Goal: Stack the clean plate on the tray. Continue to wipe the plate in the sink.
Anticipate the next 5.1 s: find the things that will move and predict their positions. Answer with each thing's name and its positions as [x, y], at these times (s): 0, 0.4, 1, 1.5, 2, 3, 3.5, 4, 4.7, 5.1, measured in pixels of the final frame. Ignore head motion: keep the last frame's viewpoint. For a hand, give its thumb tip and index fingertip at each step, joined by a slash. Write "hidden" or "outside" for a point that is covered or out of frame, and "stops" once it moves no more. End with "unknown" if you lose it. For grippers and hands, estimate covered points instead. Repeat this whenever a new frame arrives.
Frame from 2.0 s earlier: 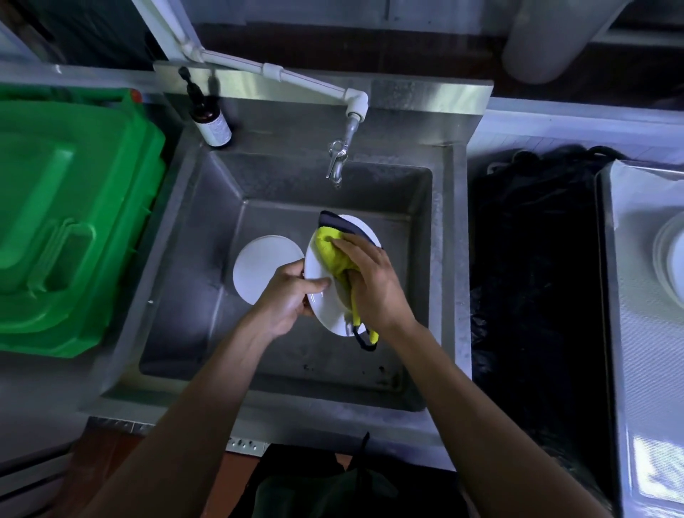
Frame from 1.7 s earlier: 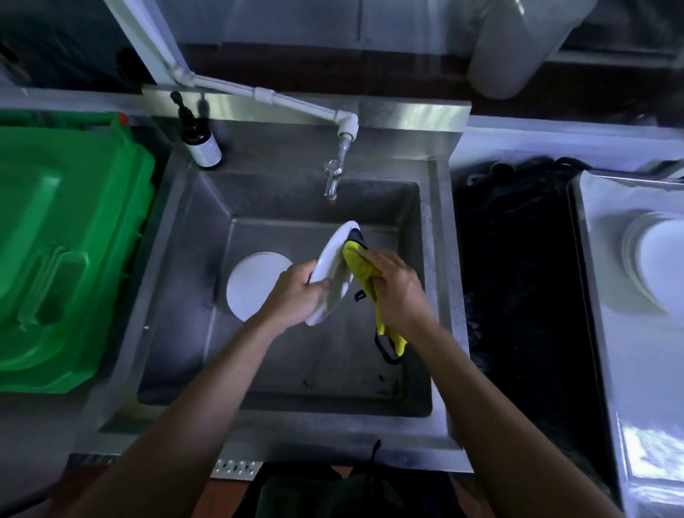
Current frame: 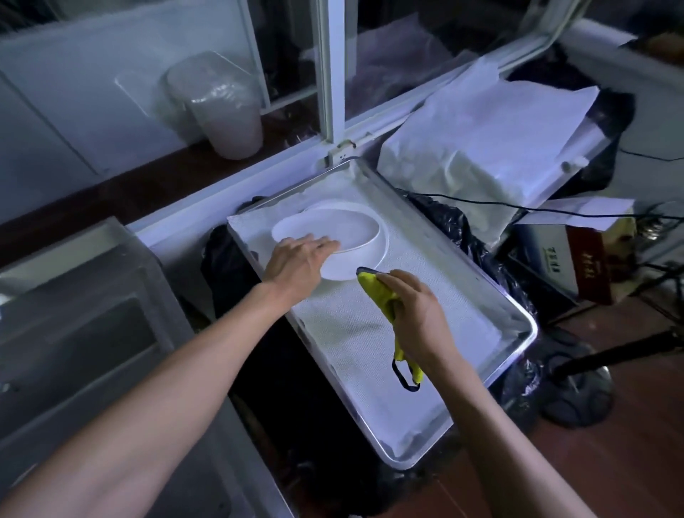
yellow and gray cloth: [382, 298] [388, 296] [388, 305] [324, 299] [84, 417] [6, 503] [29, 498] [27, 499] outside outside
white plate: [326, 231] [340, 228] [343, 239] [343, 239] [343, 239] hidden hidden hidden hidden hidden
white plate: [41, 503] [41, 503] [41, 503] [41, 503] [41, 503] [41, 503] [42, 509] outside outside [1, 505]
left hand: [307, 259]/[333, 244] [330, 261]/[350, 240] [342, 280]/[351, 256] [272, 322]/[273, 301] [64, 470]/[74, 439] outside outside outside outside outside
right hand: [403, 304]/[377, 275] [408, 304]/[385, 276] [409, 316]/[384, 289] [355, 309]/[319, 279] [105, 408]/[75, 394] outside [21, 492]/[13, 496] [18, 494]/[22, 497] [15, 517]/outside outside

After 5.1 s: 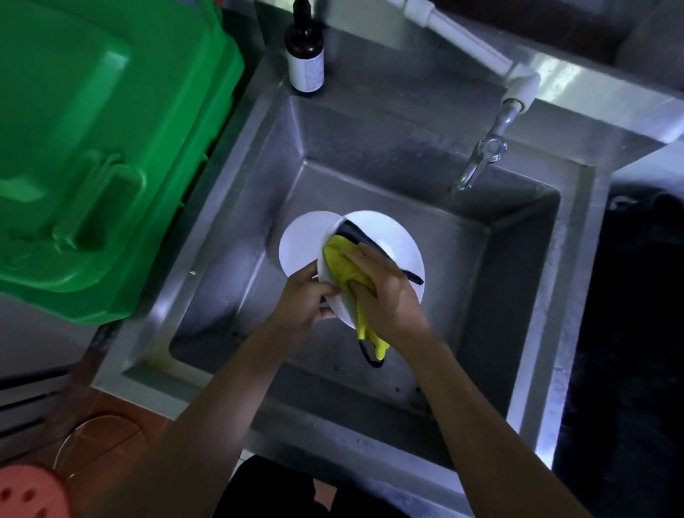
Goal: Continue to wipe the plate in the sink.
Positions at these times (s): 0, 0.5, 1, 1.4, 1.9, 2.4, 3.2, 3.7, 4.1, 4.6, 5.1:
yellow and gray cloth: [346, 267] [350, 250] [389, 227] [393, 258] [357, 269] [389, 274] [345, 261] [354, 234] [387, 230] [347, 262] [390, 274]
white plate: [373, 269] [391, 269] [370, 273] [366, 263] [371, 247] [372, 257] [384, 279] [386, 289] [360, 254] [363, 240] [366, 243]
left hand: [338, 292]/[346, 263] [343, 292]/[361, 265] [337, 296]/[350, 262] [337, 290]/[342, 256] [343, 285]/[348, 257] [338, 291]/[344, 260] [341, 308]/[356, 276] [340, 313]/[357, 282] [331, 292]/[338, 252] stops
right hand: [359, 279]/[346, 248] [358, 275]/[345, 244] [397, 243]/[398, 209] [398, 281]/[398, 246] [357, 299]/[360, 263] [395, 292]/[399, 255] [354, 288]/[340, 255] [366, 250]/[359, 211] [397, 242]/[401, 207] [353, 291]/[353, 253] [391, 290]/[416, 262]

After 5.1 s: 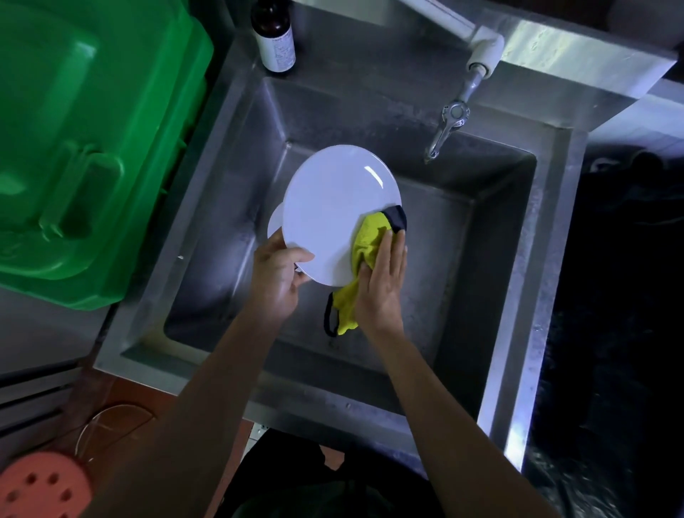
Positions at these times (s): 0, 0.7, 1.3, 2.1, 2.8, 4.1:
yellow and gray cloth: [368, 246] [398, 249] [386, 244] [395, 251] [367, 264] [403, 239]
white plate: [341, 216] [347, 255] [345, 268] [354, 240] [333, 232] [354, 238]
left hand: [310, 259]/[314, 232] [309, 262]/[334, 241] [319, 249]/[359, 254] [338, 237]/[344, 237] [324, 238]/[326, 226] [334, 256]/[339, 236]
right hand: [369, 261]/[392, 232] [397, 245]/[405, 212] [398, 250]/[392, 225] [410, 258]/[407, 231] [377, 268]/[364, 232] [407, 229]/[409, 200]

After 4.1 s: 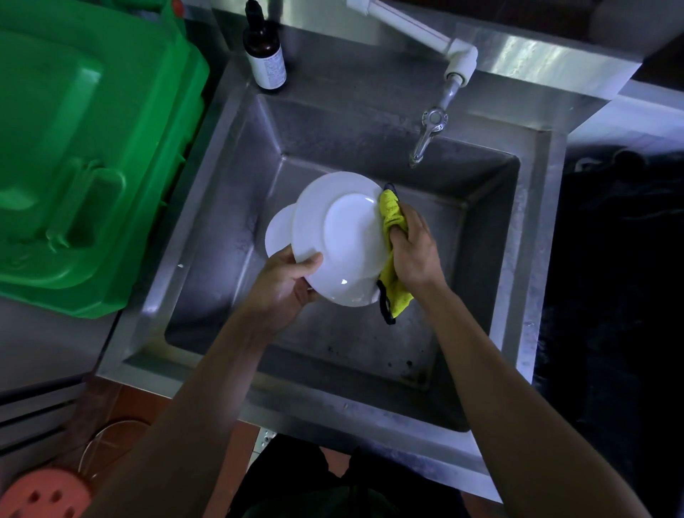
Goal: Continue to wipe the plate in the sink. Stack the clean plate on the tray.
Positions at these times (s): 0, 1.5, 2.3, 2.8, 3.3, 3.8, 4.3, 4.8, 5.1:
yellow and gray cloth: [392, 240] [370, 228] [318, 251] [342, 244] [377, 229] [341, 210] [340, 231] [454, 280] [545, 321]
white plate: [344, 239] [344, 250] [314, 228] [311, 218] [324, 235] [330, 257] [329, 244] [397, 214] [496, 224]
left hand: [325, 256]/[330, 239] [327, 266]/[332, 248] [297, 232]/[309, 228] [288, 234]/[297, 224] [295, 256]/[308, 240] [316, 273]/[322, 252] [326, 254]/[333, 240] [368, 237]/[392, 238] [448, 248]/[497, 242]
right hand: [396, 229]/[397, 203] [376, 230]/[375, 196] [337, 273]/[321, 238] [367, 266]/[348, 232] [387, 229]/[375, 190] [357, 226]/[343, 190] [360, 242]/[346, 205] [477, 288]/[462, 237] [579, 338]/[571, 274]

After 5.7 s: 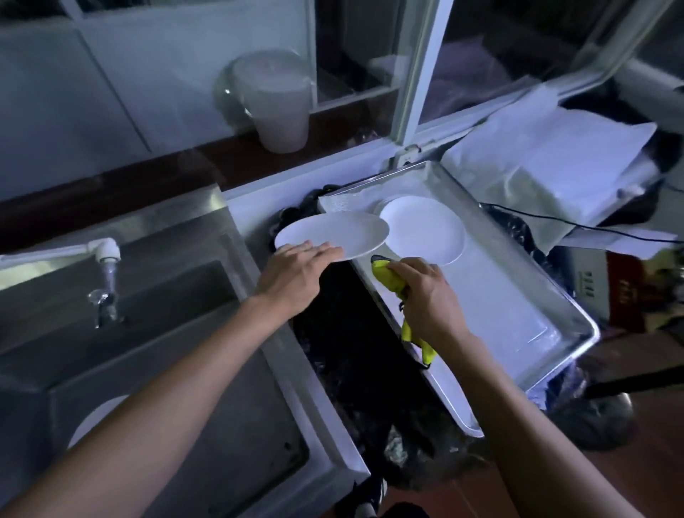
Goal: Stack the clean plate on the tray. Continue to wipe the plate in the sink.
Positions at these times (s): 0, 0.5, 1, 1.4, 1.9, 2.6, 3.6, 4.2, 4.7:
yellow and gray cloth: [394, 286] [476, 283] [478, 284] [471, 286] [466, 296] [282, 327] [117, 416] [129, 413] [137, 414]
white plate: [331, 236] [430, 220] [432, 223] [429, 226] [428, 229] [428, 229] hidden hidden hidden
white plate: [94, 419] [94, 419] [94, 419] [94, 419] [94, 419] [94, 419] [94, 419] [94, 419] [122, 437]
left hand: [309, 264]/[336, 251] [408, 245]/[431, 234] [418, 259]/[436, 237] [415, 266]/[435, 240] [419, 268]/[425, 255] [236, 354]/[241, 332] [68, 475]/[63, 464] [76, 486]/[79, 476] [89, 465]/[73, 475]
right hand: [415, 302]/[389, 265] [502, 304]/[472, 265] [498, 300]/[475, 266] [492, 302]/[469, 270] [489, 313]/[464, 280] [308, 335]/[275, 307] [141, 409]/[106, 406] [146, 407]/[117, 405] [156, 405]/[128, 404]

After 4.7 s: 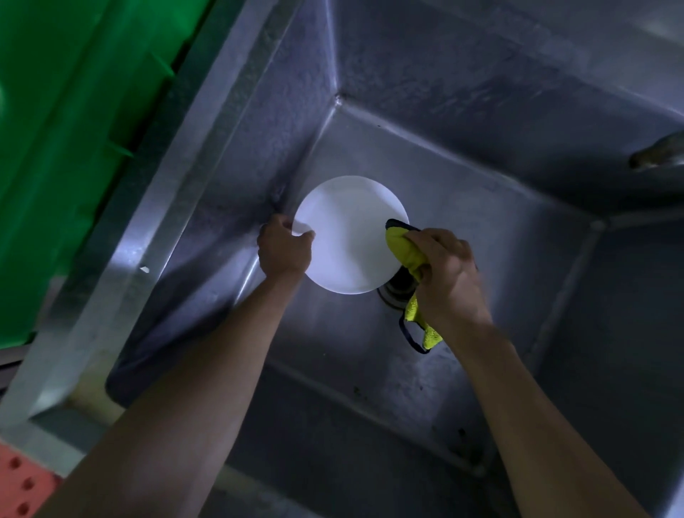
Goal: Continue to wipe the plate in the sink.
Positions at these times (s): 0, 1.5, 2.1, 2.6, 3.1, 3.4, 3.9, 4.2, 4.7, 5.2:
yellow and gray cloth: [407, 256] [451, 310] [484, 333] [524, 240] [541, 293] [481, 325] [451, 362] [541, 333] [534, 271] [445, 325]
white plate: [351, 235] [467, 312] [545, 337] [545, 377] [515, 305] [511, 280] [496, 268] [496, 298] [503, 372] [523, 370]
left hand: [313, 232]/[295, 223] [397, 332]/[416, 287] [436, 386]/[461, 322] [440, 409]/[464, 330] [427, 372]/[441, 286] [440, 336]/[440, 275] [404, 288]/[411, 263] [410, 316]/[413, 280] [421, 400]/[434, 326] [422, 401]/[448, 329]
right hand: [435, 274]/[409, 233] [477, 342]/[470, 267] [516, 408]/[479, 310] [538, 287]/[553, 198] [560, 348]/[561, 269] [482, 389]/[491, 301] [463, 427]/[470, 351] [556, 394]/[561, 314] [562, 335]/[551, 251] [478, 384]/[432, 307]

